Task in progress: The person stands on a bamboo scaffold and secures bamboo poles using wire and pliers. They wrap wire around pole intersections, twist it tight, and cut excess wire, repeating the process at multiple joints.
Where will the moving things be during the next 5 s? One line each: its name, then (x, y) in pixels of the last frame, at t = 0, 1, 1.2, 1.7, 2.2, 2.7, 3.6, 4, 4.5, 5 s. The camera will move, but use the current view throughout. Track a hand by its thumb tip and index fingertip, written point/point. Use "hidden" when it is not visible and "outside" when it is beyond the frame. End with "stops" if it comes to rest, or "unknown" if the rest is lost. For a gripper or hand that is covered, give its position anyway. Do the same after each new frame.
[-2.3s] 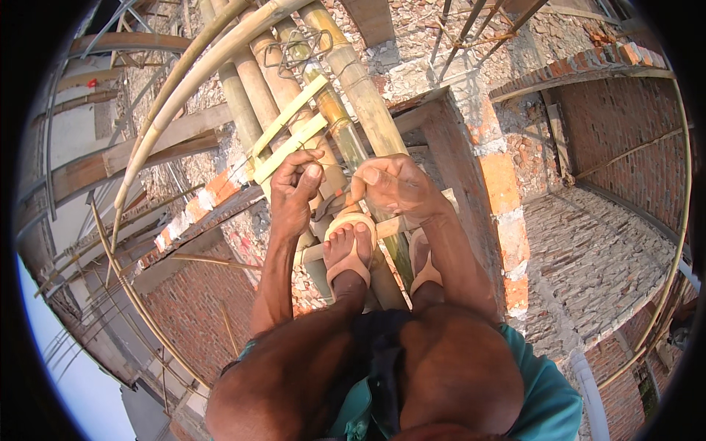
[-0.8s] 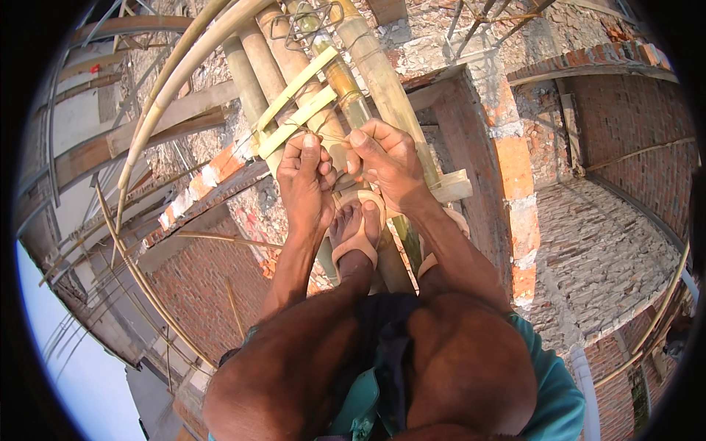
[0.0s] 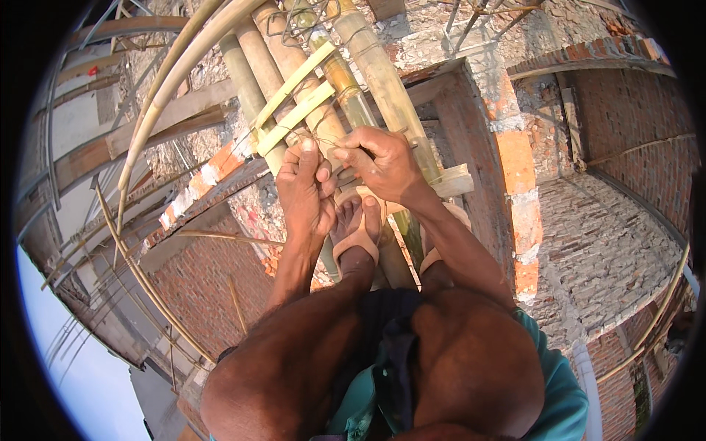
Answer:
short piece of thin tie wire: (327, 147) (338, 139) (317, 151) (290, 143) (277, 117) (279, 120) (298, 162) (302, 163) (301, 153) (311, 150)
left hand: (307, 141)/(311, 150) (301, 157)/(304, 157) (280, 161)/(281, 162) (245, 167)/(246, 169) (217, 174)/(231, 168) (260, 150)/(268, 153) (250, 139)/(269, 148) (245, 139)/(264, 140) (245, 136)/(246, 113) (265, 137)/(271, 128)
right hand: (339, 148)/(344, 151) (364, 134)/(368, 127) (357, 138)/(354, 131) (347, 126)/(349, 124) (361, 78)/(362, 74) (308, 101)/(306, 93) (334, 181)/(332, 179) (343, 179)/(343, 197) (343, 174)/(342, 185) (334, 168)/(331, 165)

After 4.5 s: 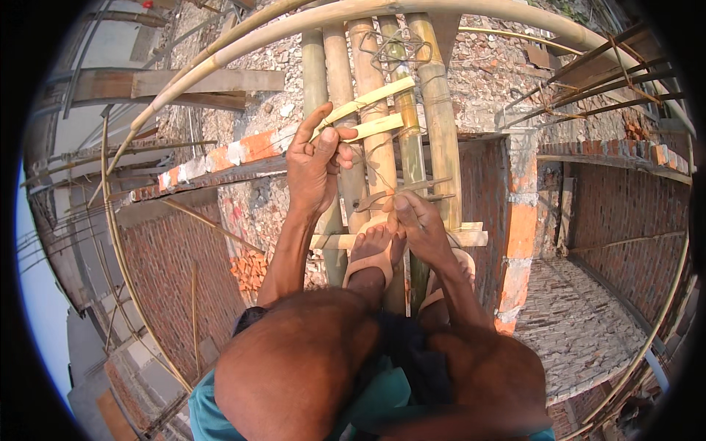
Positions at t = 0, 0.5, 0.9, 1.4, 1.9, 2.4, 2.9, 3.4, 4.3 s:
short piece of thin tie wire: (370, 166) (378, 167) (365, 169) (359, 190) (374, 172) (397, 195) (506, 196) (540, 186) (519, 124)
flat split bamboo strip: (365, 129) (365, 129) (365, 129) (365, 129) (365, 129) (365, 129) (364, 143) (528, 144) (537, 112)
left hand: (331, 129)/(332, 110) (344, 139)/(349, 133) (321, 128)/(322, 126) (325, 139)/(331, 136) (324, 135)/(333, 131) (373, 161)/(377, 163) (321, 148)/(325, 137) (480, 128)/(479, 118) (510, 113)/(500, 103)
right hand: (398, 198)/(387, 208) (393, 190)/(385, 187) (394, 197)/(387, 198) (395, 211)/(385, 212) (410, 200)/(398, 218) (411, 215)/(402, 222) (511, 203)/(498, 199) (530, 195)/(523, 183) (522, 133)/(521, 124)

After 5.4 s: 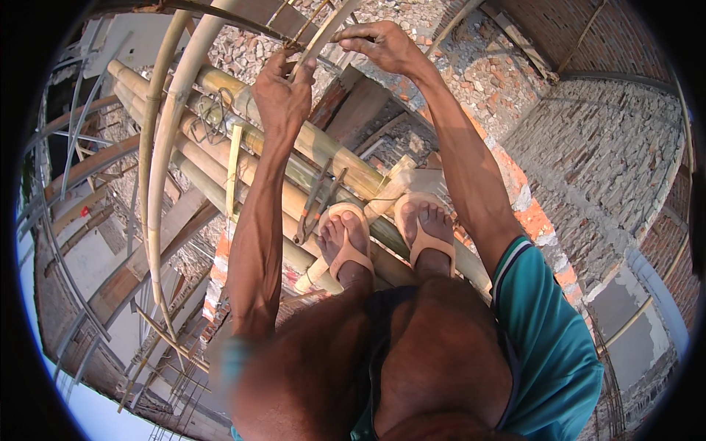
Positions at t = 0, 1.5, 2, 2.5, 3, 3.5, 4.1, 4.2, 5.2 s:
short piece of thin tie wire: (333, 39) (335, 42) (336, 42) (322, 48) (313, 54) (315, 55) stops
flat split bamboo strip: (324, 33) (327, 34) (327, 32) (328, 30) (327, 31) (336, 24) (327, 29) stops
left hand: (311, 60)/(299, 57) (310, 61)/(299, 54) (312, 57)/(300, 53) (313, 56)/(297, 52) (312, 57)/(285, 48) (300, 56)/(272, 46) (311, 56)/(300, 51) stops
right hand: (340, 48)/(334, 40) (339, 48)/(340, 42) (348, 48)/(343, 44) (332, 52)/(328, 47) (321, 59)/(336, 47) (282, 79)/(318, 51) (325, 60)/(331, 55) (329, 57)/(334, 58) (343, 56)/(333, 54)

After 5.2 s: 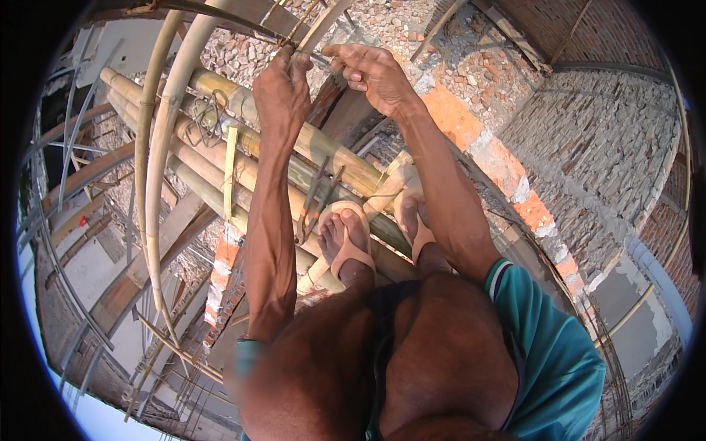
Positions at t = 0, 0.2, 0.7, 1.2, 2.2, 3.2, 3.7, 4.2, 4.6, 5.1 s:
short piece of thin tie wire: (312, 53) (309, 48) (308, 50) (300, 50) (326, 63) (308, 54) (309, 59) (312, 52) stops
flat split bamboo strip: (320, 28) (320, 25) (323, 25) (319, 30) (355, 36) (328, 23) stops
left hand: (307, 53)/(295, 51) (307, 53)/(294, 50) (305, 53)/(291, 50) (305, 55)/(288, 52) (325, 67)/(287, 59) (301, 63)/(291, 52) (300, 61)/(291, 51) (300, 59)/(291, 52) (297, 57)/(289, 48) (304, 60)/(295, 55)
right hand: (337, 53)/(327, 52) (336, 53)/(322, 51) (303, 47)/(308, 43) (306, 35)/(306, 35) (322, 29)/(328, 42) (323, 49)/(324, 56) (326, 62)/(329, 67) (330, 54)/(326, 50) (327, 58)/(324, 52) (299, 56)/(326, 64)

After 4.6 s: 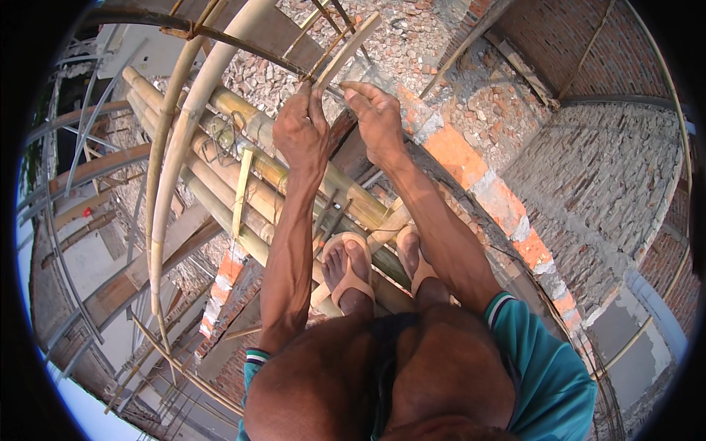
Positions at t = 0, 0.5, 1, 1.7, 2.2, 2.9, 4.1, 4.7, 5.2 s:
flat split bamboo strip: (343, 55) (347, 56) (343, 57) (341, 61) (345, 55) (344, 59) (332, 79) (341, 70) (343, 69)
pliers with orange-banded handles: (328, 220) (328, 220) (328, 220) (328, 220) (328, 220) (328, 220) (328, 220) (324, 233) (485, 155)
left hand: (316, 91)/(309, 81) (322, 94)/(313, 89) (321, 92)/(310, 89) (323, 88)/(315, 92) (321, 92)/(318, 92) (324, 86)/(319, 86) (325, 86)/(322, 70) (327, 75)/(338, 77) (332, 74)/(340, 75)
right hand: (344, 93)/(341, 87) (318, 91)/(342, 100) (328, 85)/(341, 92) (338, 104)/(343, 103) (340, 99)/(336, 89) (338, 81)/(339, 74) (344, 176)/(344, 155) (349, 224)/(325, 219) (468, 178)/(490, 168)

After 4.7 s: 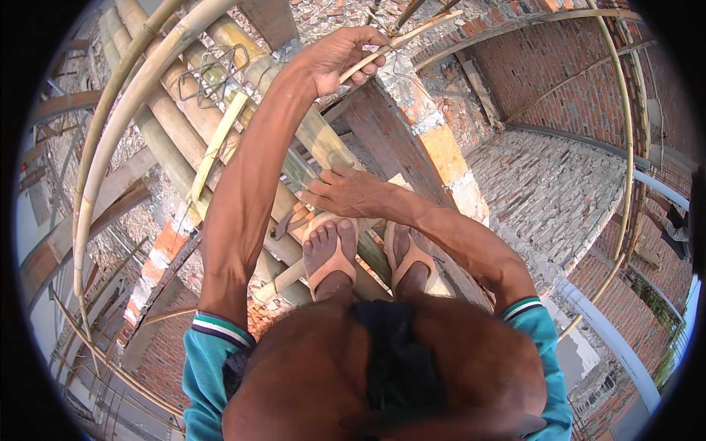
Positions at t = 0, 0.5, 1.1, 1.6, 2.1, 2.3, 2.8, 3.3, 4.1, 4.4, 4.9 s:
pliers with orange-banded handles: (306, 207) (501, 160) (456, 91) (449, 101) (452, 89) (447, 99) (460, 69) (460, 69) (449, 90) (456, 74) (453, 74)
left hand: (386, 42)/(387, 49) (389, 43)/(390, 47) (387, 45)/(387, 45) (386, 43)/(386, 45) (383, 44)/(384, 45) (381, 44)/(383, 44) (380, 41)/(383, 44) (382, 38)/(381, 44) (387, 58)/(380, 40) stops
right hand: (332, 200)/(308, 192) (492, 175)/(494, 172) (465, 108)/(457, 78) (451, 138)/(468, 136) (476, 120)/(476, 94) (460, 126)/(449, 136) (503, 92)/(493, 61) (485, 88)/(487, 77) (467, 143)/(467, 99) (488, 98)/(484, 63) (470, 93)/(467, 69)

